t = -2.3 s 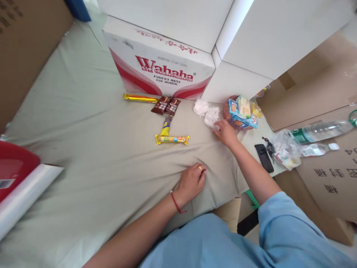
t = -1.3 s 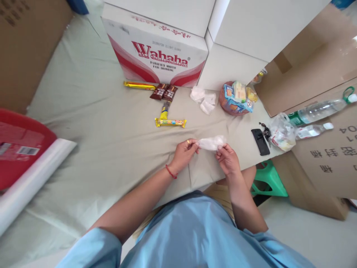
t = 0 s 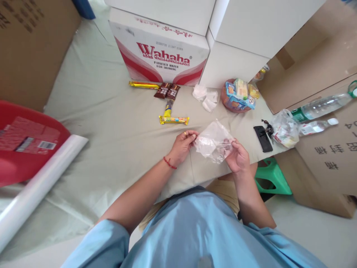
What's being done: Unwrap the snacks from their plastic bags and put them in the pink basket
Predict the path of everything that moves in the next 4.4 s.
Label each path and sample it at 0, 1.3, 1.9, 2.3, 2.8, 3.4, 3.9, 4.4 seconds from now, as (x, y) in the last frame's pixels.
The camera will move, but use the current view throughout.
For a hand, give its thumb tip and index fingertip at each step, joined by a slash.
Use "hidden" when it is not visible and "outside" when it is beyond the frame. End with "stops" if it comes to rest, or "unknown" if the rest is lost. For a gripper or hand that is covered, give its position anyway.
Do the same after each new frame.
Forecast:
clear plastic wrap sheet: (214, 141) (217, 148) (202, 157) (205, 141) (218, 142) (207, 143) (191, 145) (195, 143)
left hand: (199, 136)/(197, 135) (194, 138)/(191, 135) (206, 151)/(207, 153) (198, 133)/(193, 132) (195, 132)/(191, 140) (202, 143)/(197, 144) (165, 154)/(159, 149) (170, 165)/(175, 143)
right hand: (232, 143)/(233, 143) (240, 138)/(241, 137) (202, 140)/(210, 147) (206, 145)/(208, 149) (230, 143)/(228, 146) (216, 146)/(215, 151) (216, 146)/(217, 149) (220, 153)/(221, 155)

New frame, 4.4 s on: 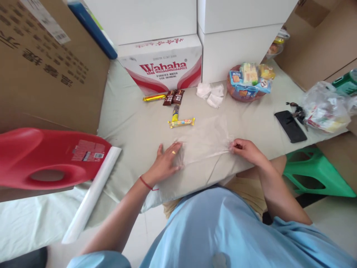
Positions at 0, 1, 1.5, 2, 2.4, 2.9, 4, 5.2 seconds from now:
clear plastic wrap sheet: (204, 141) (197, 156) stops
pair of brown snack packets: (174, 98) (174, 98) (173, 97) (170, 94) (216, 108) (228, 123) (229, 124) (193, 151)
left hand: (181, 164)/(184, 144) (181, 165)/(184, 152) (180, 165)/(183, 154) (180, 165)/(182, 155) (180, 165)/(183, 154) (181, 165)/(183, 154) (180, 164)/(179, 151) (181, 166)/(179, 151)
right hand: (230, 149)/(232, 151) (193, 106)/(199, 108) (167, 95)/(175, 95) (166, 93)/(171, 88) (218, 112)/(218, 109) (231, 131)/(227, 116) (232, 131)/(230, 121) (198, 156)/(190, 147)

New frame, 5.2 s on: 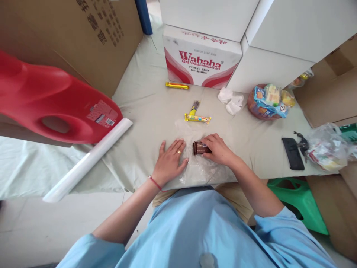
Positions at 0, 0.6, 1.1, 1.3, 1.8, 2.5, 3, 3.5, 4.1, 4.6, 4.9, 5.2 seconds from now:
clear plastic wrap sheet: (200, 161) (200, 161) (204, 155) (204, 144) (204, 140) (200, 138) (203, 138) (199, 139) (203, 142) (207, 147) stops
left hand: (187, 158)/(188, 143) (180, 165)/(186, 152) (181, 156)/(180, 158) (177, 139)/(178, 144) (197, 157)/(205, 152) (203, 149)/(207, 146) (203, 149)/(207, 146) (203, 149)/(207, 146) (202, 150)/(207, 146) (197, 154)/(203, 153) (178, 149)/(183, 152) (186, 147)/(182, 140)
right hand: (204, 154)/(199, 143) (222, 174)/(219, 155) (232, 164)/(228, 165) (227, 139)/(227, 144) (209, 125)/(211, 118) (208, 120)/(210, 119) (205, 109)/(207, 110) (198, 130)/(199, 121) (199, 133)/(199, 129) (207, 152)/(198, 149) (204, 154)/(195, 152) (205, 157)/(196, 155)

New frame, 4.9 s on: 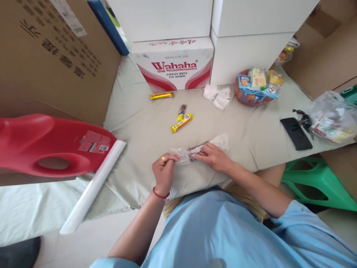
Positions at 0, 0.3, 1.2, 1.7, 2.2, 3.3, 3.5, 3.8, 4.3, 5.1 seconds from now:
clear plastic wrap sheet: (200, 150) (202, 147) (205, 147) (192, 148) (202, 147) (267, 68) (245, 77) stops
pair of brown snack packets: (199, 151) (197, 150) (200, 146) (190, 148) (200, 146) (267, 68) (245, 77) stops
clear plastic wrap sheet: (221, 102) (221, 102) (221, 102) (221, 102) (221, 102) (221, 102) (221, 102) (221, 102) (221, 101) (197, 131)
left hand: (172, 158)/(178, 159) (180, 153)/(176, 147) (198, 159)/(203, 150) (191, 162)/(196, 163) (182, 161)/(182, 157) (164, 176)/(164, 171) (163, 176)/(165, 171) (163, 177)/(166, 172) (163, 177)/(167, 174) (191, 134)/(189, 137)
right hand: (200, 156)/(192, 156) (202, 159)/(193, 159) (212, 142)/(212, 138) (190, 151)/(190, 152) (202, 149)/(197, 145) (266, 57)/(268, 56) (246, 66)/(247, 68) (250, 71)/(247, 73) (226, 106)/(223, 108) (203, 131)/(206, 132)

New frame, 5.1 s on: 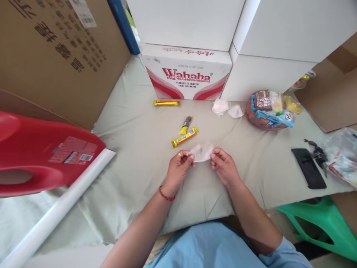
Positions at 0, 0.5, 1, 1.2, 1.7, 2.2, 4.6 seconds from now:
clear plastic wrap sheet: (202, 152) (202, 155) (200, 163) (198, 164) (209, 163) (198, 167) (212, 144)
left hand: (196, 155)/(192, 157) (188, 152)/(186, 155) (193, 155)/(188, 158) (192, 153)/(188, 156) (193, 152)/(193, 156) (209, 176)/(207, 156) (201, 147)/(190, 153)
right hand: (211, 154)/(212, 155) (227, 153)/(226, 151) (209, 158)/(209, 159) (203, 161)/(206, 162) (221, 157)/(224, 160) (207, 169)/(206, 172) (287, 133)/(285, 128)

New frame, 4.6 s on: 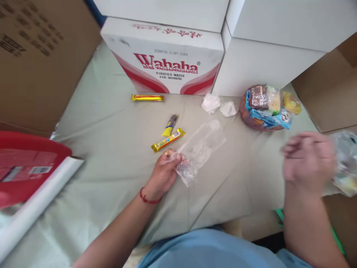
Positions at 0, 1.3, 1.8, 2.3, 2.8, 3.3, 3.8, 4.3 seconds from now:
clear plastic wrap sheet: (198, 150) (199, 147) (197, 156) (200, 161) (197, 161) (195, 162) (197, 180) (189, 188)
left hand: (183, 157)/(172, 161) (172, 156)/(169, 154) (172, 158)/(166, 141) (187, 185)/(190, 156) (176, 160)/(177, 151) (171, 161)/(171, 161) (170, 184)/(171, 184) (177, 180)/(174, 171)
right hand: (282, 143)/(281, 135) (223, 139)/(227, 142) (235, 150)/(242, 148) (185, 161)/(191, 160) (188, 162)/(194, 165) (198, 177)/(202, 179) (215, 170)/(220, 157) (187, 169)/(186, 168)

